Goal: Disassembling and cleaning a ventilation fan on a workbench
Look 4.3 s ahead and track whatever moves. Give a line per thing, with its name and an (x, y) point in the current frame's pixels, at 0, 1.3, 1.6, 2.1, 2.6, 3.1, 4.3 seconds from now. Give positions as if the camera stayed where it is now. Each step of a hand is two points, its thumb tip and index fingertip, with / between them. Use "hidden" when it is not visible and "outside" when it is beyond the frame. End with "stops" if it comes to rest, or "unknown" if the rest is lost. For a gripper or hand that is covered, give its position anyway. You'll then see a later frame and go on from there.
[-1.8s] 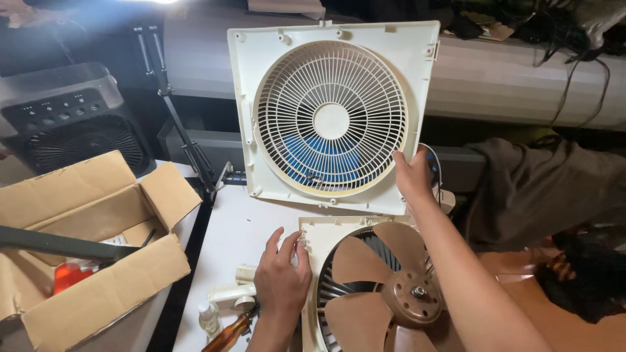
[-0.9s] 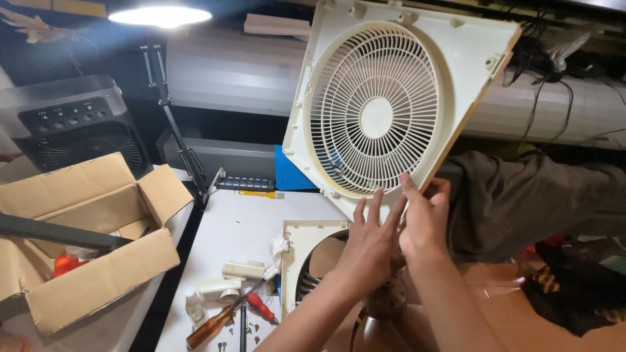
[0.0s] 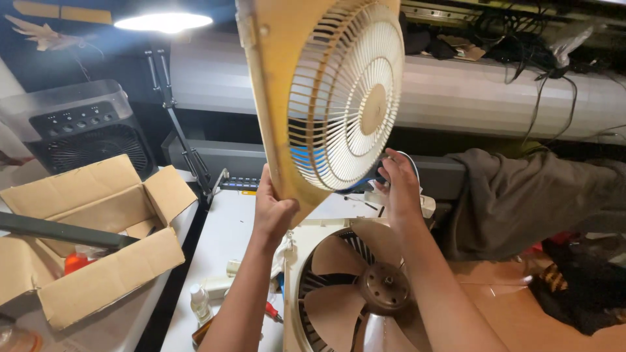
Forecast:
square cream fan cover with round grille: (337, 103) (399, 100) (345, 115) (313, 141) (309, 147) (307, 152) (310, 154)
left hand: (294, 208)/(291, 170) (287, 164)/(279, 127) (264, 159)/(257, 136) (246, 178)/(239, 161) (244, 178)/(235, 166) (238, 175)/(233, 170) (287, 241)/(292, 207)
right hand: (386, 161)/(389, 151) (459, 170)/(446, 170) (411, 165)/(413, 155) (376, 183)/(384, 174) (367, 198)/(379, 174) (364, 201)/(376, 179) (368, 200)/(382, 191)

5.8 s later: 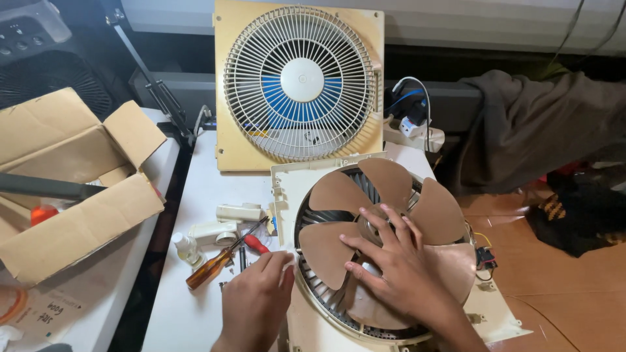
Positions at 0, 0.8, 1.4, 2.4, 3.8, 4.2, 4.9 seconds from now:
crumpled white cleaning tissue: (291, 257) hidden hidden hidden (294, 291) (300, 292) (306, 328)
left hand: (290, 266)/(288, 262) (275, 301)/(284, 297) (283, 318)/(302, 288) (331, 343)/(341, 343) (297, 295)/(298, 285) (300, 301)/(301, 287) (287, 302)/(286, 299)

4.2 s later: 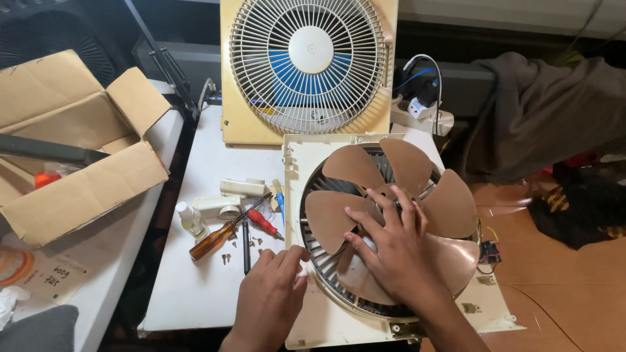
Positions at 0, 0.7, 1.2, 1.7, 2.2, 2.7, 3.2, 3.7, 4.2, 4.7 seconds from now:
crumpled white cleaning tissue: (303, 268) (308, 302) (308, 311) (301, 304) (312, 325) (295, 321) (296, 333) (298, 324) (294, 326) (294, 327)
left hand: (303, 277)/(304, 263) (291, 277)/(290, 274) (292, 282)/(293, 274) (290, 288)/(293, 279) (292, 288)/(295, 281) (290, 282)/(291, 277) (290, 280)/(293, 273) (288, 278)/(291, 268) (291, 281)/(295, 273) (261, 266)/(236, 241)
right hand: (349, 236)/(348, 213) (353, 241)/(350, 216) (318, 303)/(302, 291) (304, 300)/(303, 294) (315, 335)/(321, 335) (299, 330)/(311, 329) (306, 341)/(294, 338) (302, 331)/(298, 327) (297, 336)/(298, 325) (300, 332)/(298, 321)

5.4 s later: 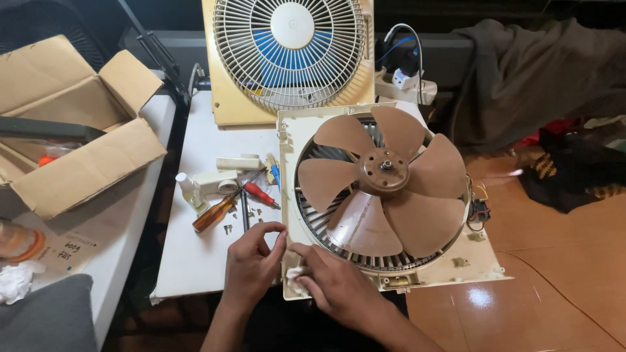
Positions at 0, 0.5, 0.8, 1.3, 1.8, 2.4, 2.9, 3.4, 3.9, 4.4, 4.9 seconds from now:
crumpled white cleaning tissue: (295, 277) (293, 284) (293, 280) (292, 274) (296, 281) (324, 289) (309, 288) (322, 278) (336, 286) (347, 284) (345, 284)
left hand: (285, 236)/(285, 232) (278, 241)/(284, 228) (272, 236)/(279, 226) (276, 236)/(283, 228) (287, 241)/(295, 237) (288, 243)/(295, 239) (285, 242)/(294, 239) (286, 242)/(293, 238) (284, 243)/(291, 239) (284, 241)/(293, 237) (281, 239)/(286, 233)
right hand: (299, 281)/(293, 253) (314, 289)/(278, 254) (300, 278)/(295, 270) (294, 283)/(291, 269) (300, 284)/(298, 277) (339, 290)/(330, 285) (318, 291)/(308, 285) (332, 283)/(323, 275) (355, 295)/(336, 291) (364, 293)/(346, 283) (352, 289)/(344, 285)

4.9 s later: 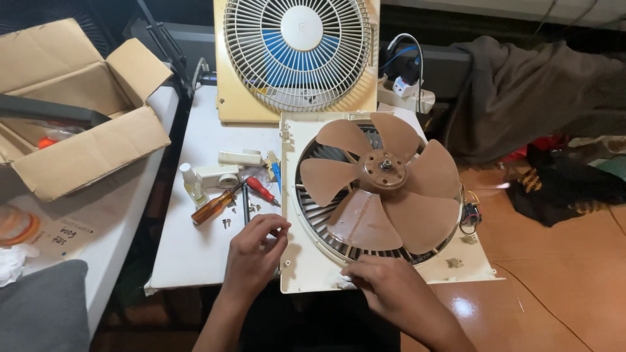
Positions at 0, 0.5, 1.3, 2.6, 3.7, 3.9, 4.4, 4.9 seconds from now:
crumpled white cleaning tissue: (345, 280) (329, 280) (466, 248) (439, 273) (468, 242) (469, 250) (480, 260) (476, 258)
left hand: (284, 233)/(289, 228) (286, 230)/(289, 228) (295, 241)/(293, 257) (295, 244)/(296, 252) (290, 242)/(289, 256) (289, 241)/(290, 250) (288, 239)/(286, 254) (292, 243)/(295, 244)
right hand: (352, 285)/(344, 280) (340, 279)/(326, 268) (480, 250)/(474, 242) (444, 270)/(446, 277) (470, 250)/(466, 244) (469, 253)/(458, 245) (478, 266)/(473, 259) (468, 263)/(463, 254)

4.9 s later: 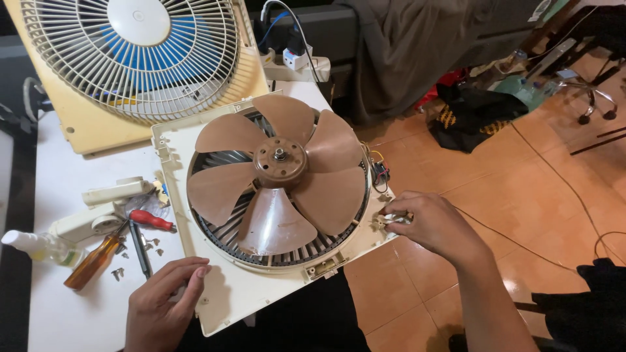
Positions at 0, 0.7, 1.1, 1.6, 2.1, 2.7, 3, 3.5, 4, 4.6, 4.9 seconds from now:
crumpled white cleaning tissue: (393, 219) (392, 218) (389, 201) (387, 211) (394, 206) (388, 221) (392, 213) (387, 219) stops
right hand: (387, 227)/(382, 219) (390, 229)/(387, 220) (388, 207)/(383, 200) (376, 217)/(384, 222) (383, 208)/(383, 203) (380, 224)/(375, 229) (385, 219)/(378, 223) (384, 217)/(395, 226) (379, 221)/(376, 225) stops

